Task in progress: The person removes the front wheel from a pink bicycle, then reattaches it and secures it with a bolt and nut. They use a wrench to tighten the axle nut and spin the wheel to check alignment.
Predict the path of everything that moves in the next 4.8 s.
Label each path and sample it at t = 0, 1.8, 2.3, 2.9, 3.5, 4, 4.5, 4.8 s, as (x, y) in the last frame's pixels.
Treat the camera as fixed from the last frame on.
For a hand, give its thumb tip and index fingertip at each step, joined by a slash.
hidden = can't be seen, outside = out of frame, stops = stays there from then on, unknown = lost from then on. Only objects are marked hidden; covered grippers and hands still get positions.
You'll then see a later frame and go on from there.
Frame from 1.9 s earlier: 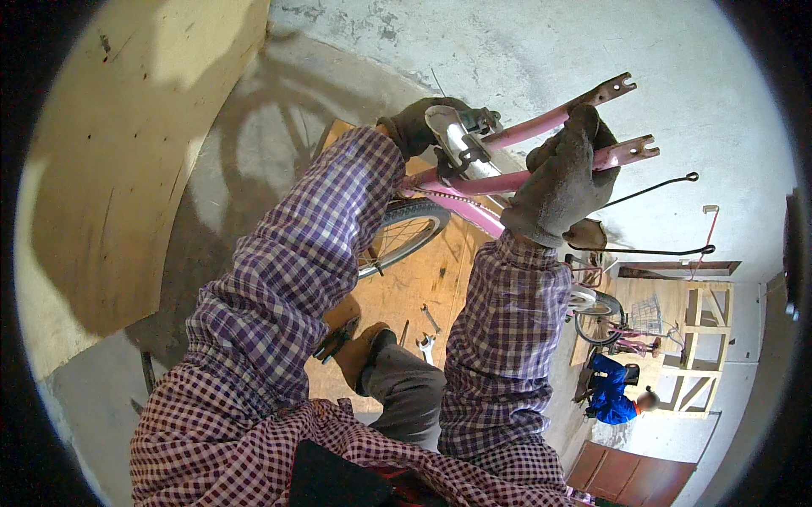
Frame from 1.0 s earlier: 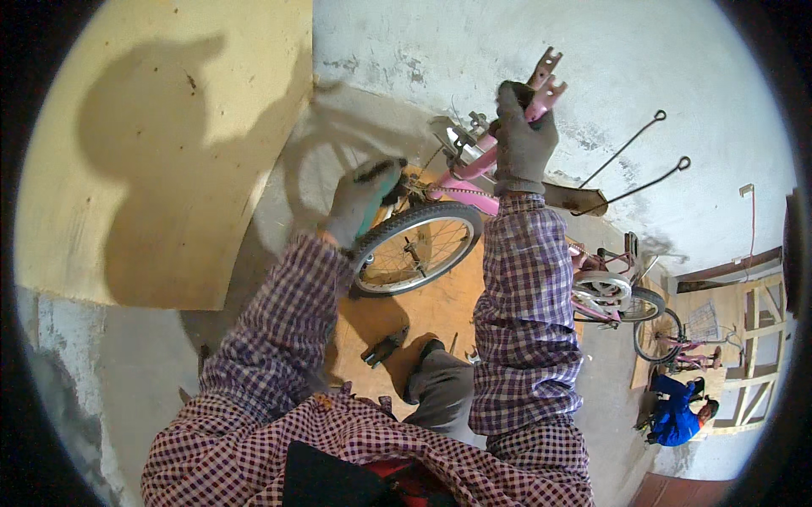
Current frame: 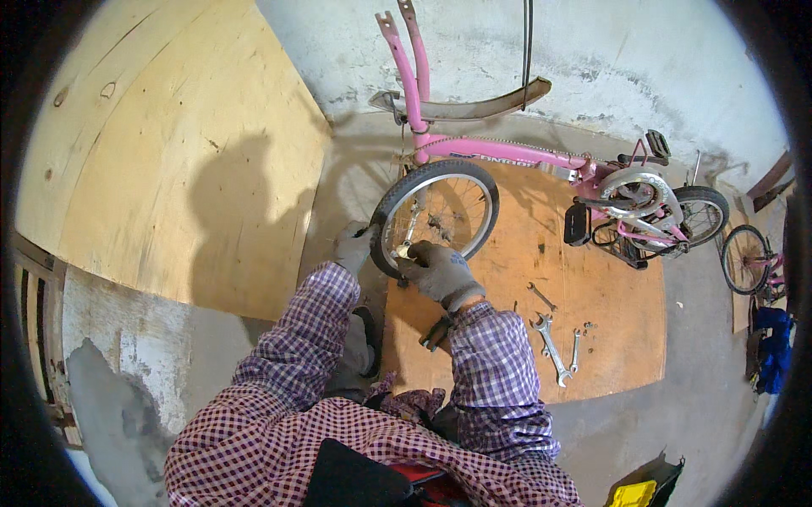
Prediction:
bicycle front wheel with black tire: (434, 221) (452, 211) (452, 211) (451, 213) (449, 220) (457, 232) stops
metal fender with wire stays: (472, 110) (477, 109) (458, 123) stops
left hand: (374, 227)/(369, 231) (408, 101)/(413, 87) (391, 151)/(381, 131) (411, 206)/(402, 182) (424, 220)/(413, 209) (416, 240)/(412, 218) (421, 226)/(414, 210) (418, 234)/(413, 213)
right hand: (403, 264)/(411, 254) (435, 251)/(439, 241) (445, 240)/(449, 236) (416, 282)/(420, 269) stops

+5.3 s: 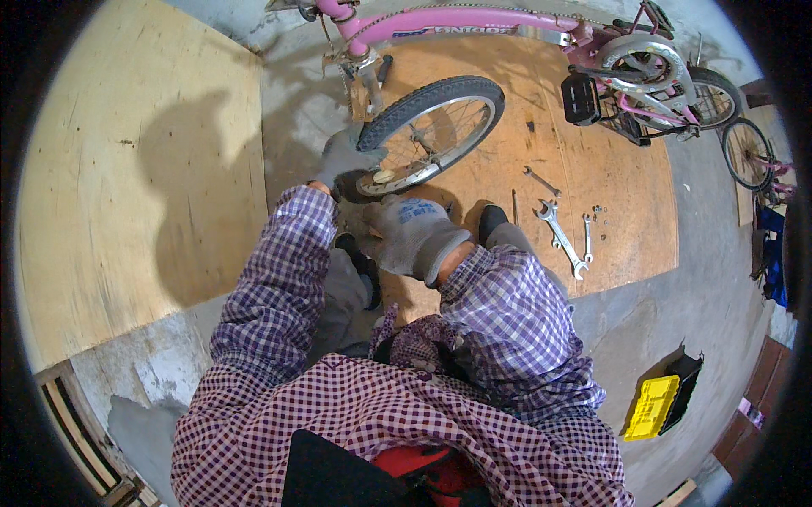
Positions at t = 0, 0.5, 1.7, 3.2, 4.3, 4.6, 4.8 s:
bicycle front wheel with black tire: (420, 138) (416, 148) (312, 468) outside hidden hidden hidden
left hand: (383, 157)/(369, 134) (352, 144)/(347, 125) (141, 473)/(133, 410) unknown
right hand: (365, 242)/(373, 224) (464, 140)/(476, 126) (621, 336)/(590, 291) (564, 366)/(562, 318) (434, 431)/(425, 375) (391, 431)/(380, 387) (389, 443)/(381, 399)

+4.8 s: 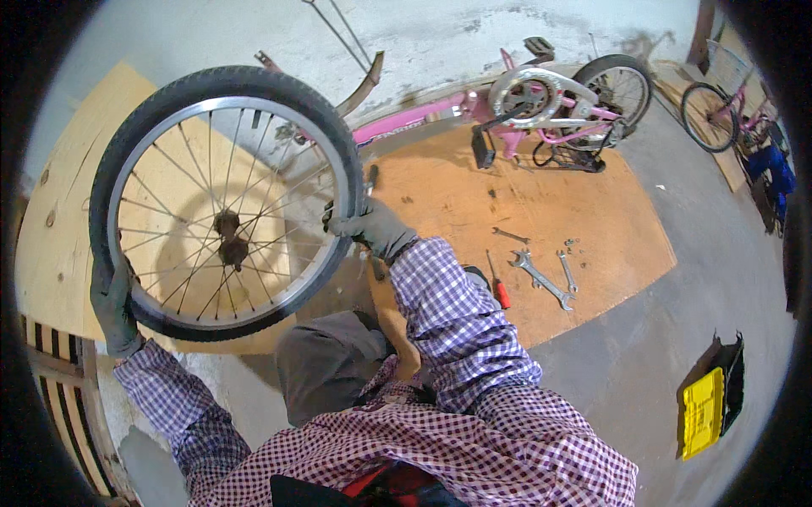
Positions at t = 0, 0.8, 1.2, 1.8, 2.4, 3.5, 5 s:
bicycle front wheel with black tire: (228, 213) (251, 197) (265, 168) (253, 146) (177, 153) (157, 81) (229, 64)
left hand: (119, 255)/(114, 235) (126, 237)/(117, 218) (122, 214)/(117, 195) (175, 253)/(179, 233) (93, 254)/(104, 241) (89, 116)/(86, 113) (167, 62)/(169, 64)
right hand: (333, 225)/(332, 210) (355, 210)/(353, 200) (379, 185)/(378, 176) (369, 175)/(368, 163) (307, 197)/(307, 184) (294, 166)/(301, 166) (295, 144)/(302, 141)

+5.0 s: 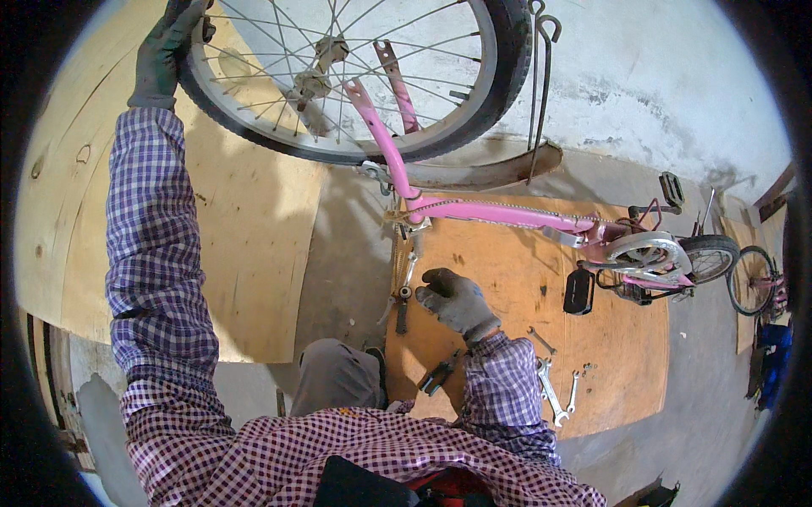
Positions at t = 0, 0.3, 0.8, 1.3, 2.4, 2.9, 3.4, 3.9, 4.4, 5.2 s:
bicycle front wheel with black tire: (336, 57) (336, 54) (324, 58) (326, 54) (350, 39) (361, 35) (367, 28) (365, 26) (369, 31) (388, 26)
left hand: (193, 10)/(203, 9) (189, 23)/(201, 16) (194, 38)/(194, 22) (194, 25)/(196, 15) outside outside outside outside outside unknown

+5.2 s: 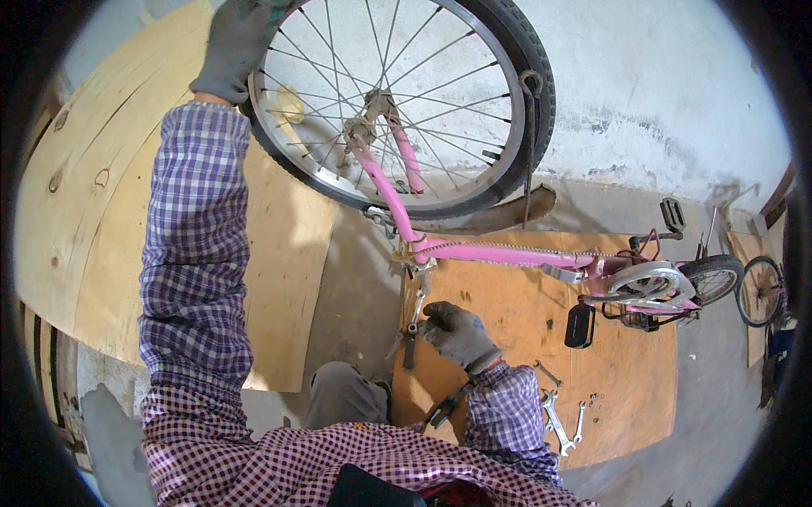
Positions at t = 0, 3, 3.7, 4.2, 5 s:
bicycle front wheel with black tire: (387, 104) (469, 142) (488, 128) (440, 119) (399, 117)
metal fender with wire stays: (476, 222) (520, 229) (523, 224) (502, 228) (491, 225)
left hand: outside (302, 22)/(307, 17) outside (304, 6)/outside outside
right hand: (423, 328)/(429, 312) (547, 225)/(553, 210) (549, 218)/(556, 195) (562, 204)/(542, 190) (529, 214)/(534, 202)

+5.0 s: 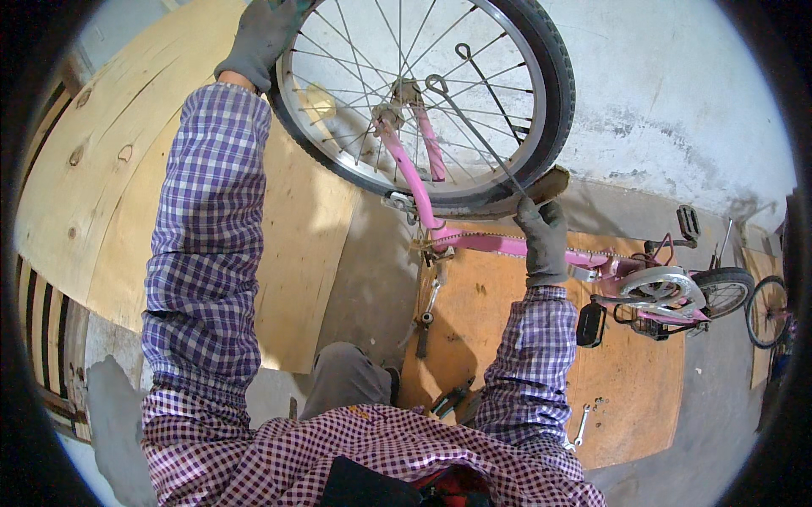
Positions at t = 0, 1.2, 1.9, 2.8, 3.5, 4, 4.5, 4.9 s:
bicycle front wheel with black tire: (409, 101) hidden (634, 383) stops
metal fender with wire stays: (488, 209) hidden (649, 356) stops
left hand: outside (432, 279)/(415, 288) (415, 373)/(405, 374) (394, 379)/(392, 373) (397, 401)/(392, 391) (397, 399)/(395, 392) (417, 397)/(416, 388) (584, 441)/(598, 426)
right hand: (526, 199)/(529, 189) (581, 282)/(575, 281) (551, 380)/(547, 374) (590, 378)/(585, 373) (628, 450)/(626, 454) (642, 455)/(642, 459) (640, 447)/(638, 450) (597, 444)/(599, 440)

